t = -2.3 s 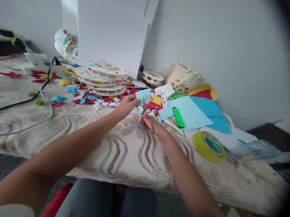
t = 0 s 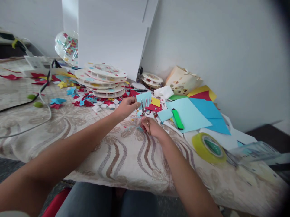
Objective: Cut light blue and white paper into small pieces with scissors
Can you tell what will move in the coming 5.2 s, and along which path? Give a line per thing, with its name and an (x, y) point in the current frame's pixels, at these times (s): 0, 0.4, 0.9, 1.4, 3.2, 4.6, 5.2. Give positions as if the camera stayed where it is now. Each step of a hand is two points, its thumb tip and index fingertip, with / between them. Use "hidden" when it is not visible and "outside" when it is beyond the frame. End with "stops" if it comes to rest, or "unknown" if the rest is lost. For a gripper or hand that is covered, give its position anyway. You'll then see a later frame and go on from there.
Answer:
right hand: (142, 117)/(144, 128) (141, 117)/(144, 128) (140, 118)/(144, 129) (140, 118)/(145, 129) (141, 118)/(145, 129) (138, 118)/(141, 124) (137, 118)/(141, 121)

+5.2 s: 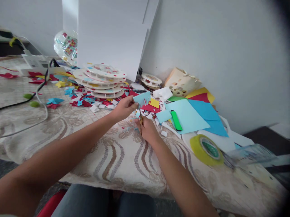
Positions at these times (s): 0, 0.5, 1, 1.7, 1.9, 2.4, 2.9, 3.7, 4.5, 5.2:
small fringed light blue paper: hidden (142, 99) (142, 99) (142, 98) (142, 99) (141, 98) (142, 100) (142, 100) (135, 88) (140, 94)
right hand: (135, 119)/(139, 122) (135, 119)/(138, 123) (136, 119)/(141, 128) (136, 119)/(141, 128) (136, 119)/(141, 128) (136, 119)/(141, 128) (137, 120)/(143, 130) stops

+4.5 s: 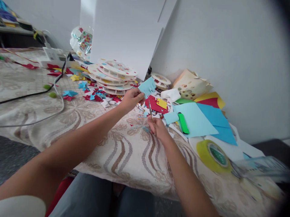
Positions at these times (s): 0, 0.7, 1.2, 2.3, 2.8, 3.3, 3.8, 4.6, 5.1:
small fringed light blue paper: (147, 87) (152, 94) (155, 97) (155, 99) (156, 102) (155, 101) (156, 102) (155, 100) (155, 99)
left hand: (145, 95)/(143, 97) (145, 100)/(144, 99) (148, 100)/(145, 101) (149, 103)/(146, 101) (149, 105)/(147, 104) stops
right hand: (149, 117)/(153, 129) (147, 118)/(152, 129) (146, 119)/(149, 124) (147, 117)/(149, 123) (146, 117)/(150, 121) (146, 116)/(149, 121) (146, 117)/(149, 120) (145, 117)/(148, 123) (146, 118)/(148, 123)

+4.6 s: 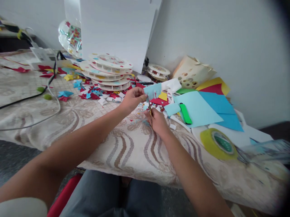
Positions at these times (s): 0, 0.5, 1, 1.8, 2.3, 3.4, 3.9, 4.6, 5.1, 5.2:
small fringed light blue paper: (153, 91) (153, 91) (153, 91) (151, 90) (147, 84) (152, 89) stops
left hand: (147, 97)/(145, 95) (147, 96)/(145, 97) (147, 94)/(145, 96) (145, 93)/(143, 95) (141, 91)/(140, 90) (145, 94)/(144, 93) (147, 96)/(145, 96) stops

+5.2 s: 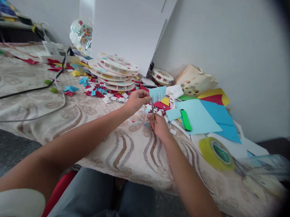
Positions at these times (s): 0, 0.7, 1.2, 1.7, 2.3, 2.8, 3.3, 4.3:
left hand: (151, 99)/(150, 98) (149, 97)/(147, 100) (149, 98)/(147, 101) (149, 99)/(147, 102) (150, 98)/(147, 102) (150, 98)/(148, 102) (149, 98)/(146, 102) (147, 93)/(145, 95)

